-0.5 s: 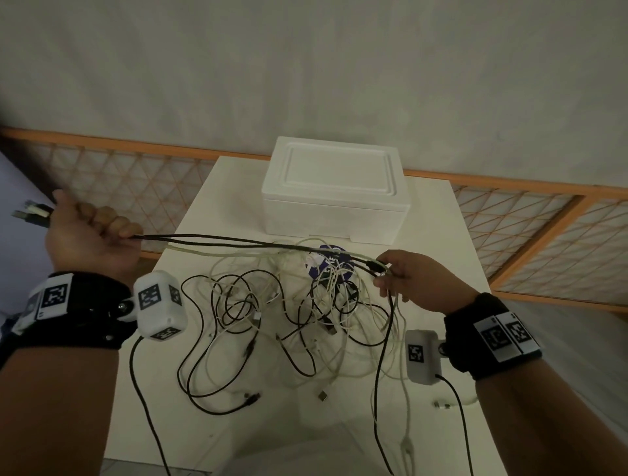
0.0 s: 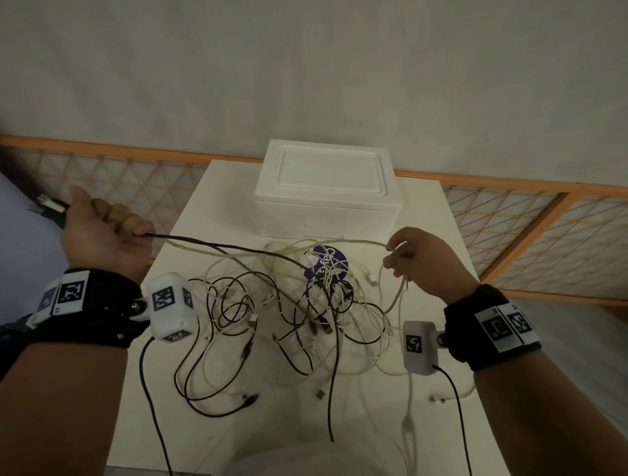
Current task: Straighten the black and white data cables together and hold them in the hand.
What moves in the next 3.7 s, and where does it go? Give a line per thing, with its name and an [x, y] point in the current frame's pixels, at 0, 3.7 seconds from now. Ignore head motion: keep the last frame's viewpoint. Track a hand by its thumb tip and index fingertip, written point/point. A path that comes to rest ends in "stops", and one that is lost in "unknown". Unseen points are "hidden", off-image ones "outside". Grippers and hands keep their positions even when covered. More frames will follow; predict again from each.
bundle of black and white data cables: [245, 250] [273, 279]
left hand: [76, 186]/[103, 219] [199, 156]/[201, 185]
right hand: [387, 259]/[390, 254] [430, 185]/[432, 196]

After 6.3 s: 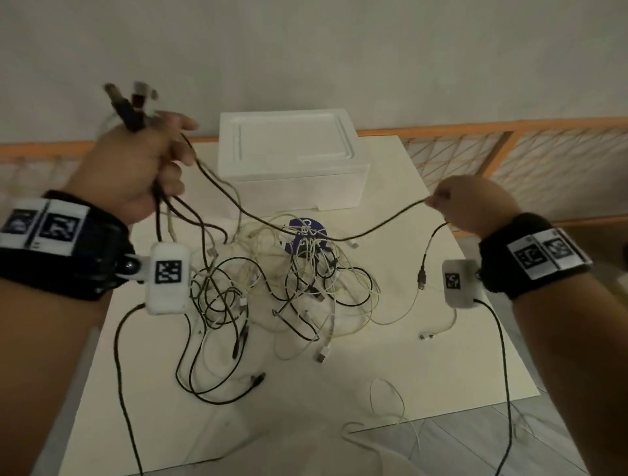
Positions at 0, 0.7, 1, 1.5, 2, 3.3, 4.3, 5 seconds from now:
bundle of black and white data cables: [218, 211] [293, 229] [284, 211] [216, 224] [176, 224] [167, 236] [184, 265] [233, 258]
left hand: [183, 111]/[201, 126] [309, 234]/[288, 254] [298, 211]/[284, 229] [225, 135]/[218, 164] [47, 160]/[55, 192] [199, 215]/[194, 231] [198, 243]/[224, 241] [206, 221]/[248, 238]
right hand: [432, 195]/[444, 203] [299, 246]/[292, 167] [291, 230]/[289, 201] [268, 234]/[262, 157] [270, 237]/[297, 238] [153, 254]/[155, 244] [206, 278]/[207, 284] [245, 265]/[253, 273]

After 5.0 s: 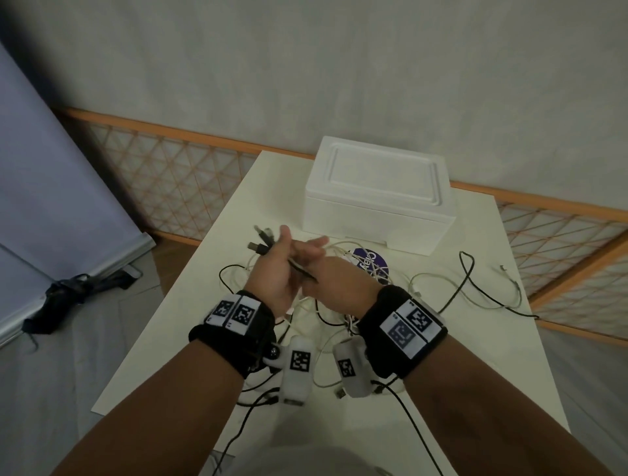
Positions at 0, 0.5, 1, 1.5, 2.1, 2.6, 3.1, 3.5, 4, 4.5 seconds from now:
bundle of black and white data cables: [297, 267] [300, 261] [274, 341] [211, 339] [227, 332] [252, 287] [292, 233] [295, 242] [300, 220] [281, 266]
left hand: [285, 226]/[317, 252] [165, 213]/[171, 234] [197, 261]/[188, 283] [209, 263]/[186, 290] [210, 248]/[190, 275] [250, 206]/[256, 229] [321, 223]/[314, 214] [318, 193]/[322, 214] [285, 171]/[292, 192] [271, 187]/[250, 195]
right hand: [306, 277]/[310, 287] [445, 266]/[476, 275] [480, 331]/[467, 297] [247, 386]/[253, 374] [276, 360]/[278, 361] [314, 254]/[314, 257] [308, 195]/[304, 179] [313, 182]/[327, 167] [299, 243]/[306, 245] [360, 241]/[365, 243]

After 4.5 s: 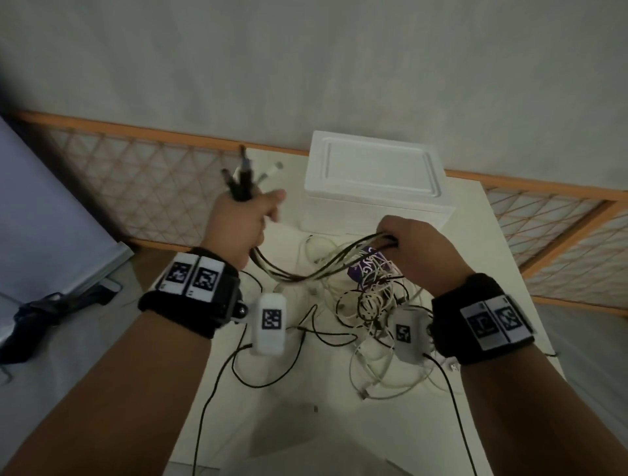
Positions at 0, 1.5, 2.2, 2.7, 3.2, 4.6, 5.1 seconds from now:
bundle of black and white data cables: [299, 275] [308, 177] [377, 181] [363, 244] [347, 280] [290, 428] [277, 418]
left hand: [282, 191]/[262, 203] [320, 135]/[295, 150] [377, 221]/[358, 227] [350, 218]/[341, 232] [354, 224]/[333, 257] [273, 358]/[253, 369] [258, 353]/[256, 356]
right hand: [378, 241]/[383, 243] [358, 289]/[364, 282] [466, 140]/[454, 149] [584, 199]/[612, 199] [341, 298]/[350, 289] [329, 387]/[322, 381] [372, 372]/[363, 368]

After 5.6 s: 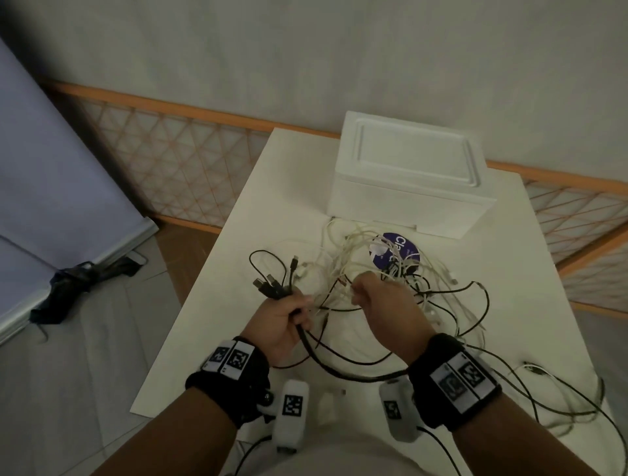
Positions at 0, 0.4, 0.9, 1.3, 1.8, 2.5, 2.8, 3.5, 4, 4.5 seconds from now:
bundle of black and white data cables: [312, 351] [334, 311] [340, 312] [340, 314] [332, 292] [330, 297] [325, 296] [360, 285] [358, 271] [374, 281]
left hand: [318, 298]/[301, 301] [332, 262]/[345, 252] [348, 276]/[357, 256] [351, 271]/[365, 271] [329, 233]/[321, 244] [323, 206]/[302, 234] [341, 231]/[321, 239] [384, 233]/[380, 240] [378, 205]/[374, 201] [394, 231]/[390, 234]
right hand: [356, 292]/[353, 292] [344, 252]/[343, 249] [338, 257]/[339, 250] [336, 259]/[350, 259] [342, 288]/[336, 272] [380, 300]/[365, 298] [394, 231]/[392, 245] [364, 246]/[371, 226] [380, 265]/[376, 247] [433, 199]/[443, 177]

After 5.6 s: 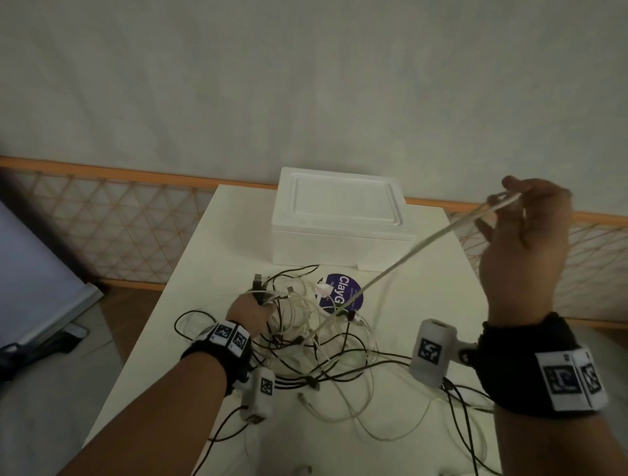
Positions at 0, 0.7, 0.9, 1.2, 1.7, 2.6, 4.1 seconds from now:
bundle of black and white data cables: [299, 348] [261, 353] [252, 357] [253, 383] [273, 393] [231, 446] [285, 340]
left hand: [275, 304]/[269, 301] [288, 342]/[272, 347] [271, 354]/[259, 353] [278, 355]/[260, 363] [290, 357]/[300, 360] [219, 342]/[196, 369] [311, 263]/[314, 282]
right hand: [514, 204]/[517, 184] [277, 357]/[273, 325] [274, 341]/[258, 324] [284, 284]/[290, 284] [235, 336]/[228, 326] [305, 416]/[323, 431] [296, 253]/[295, 261]

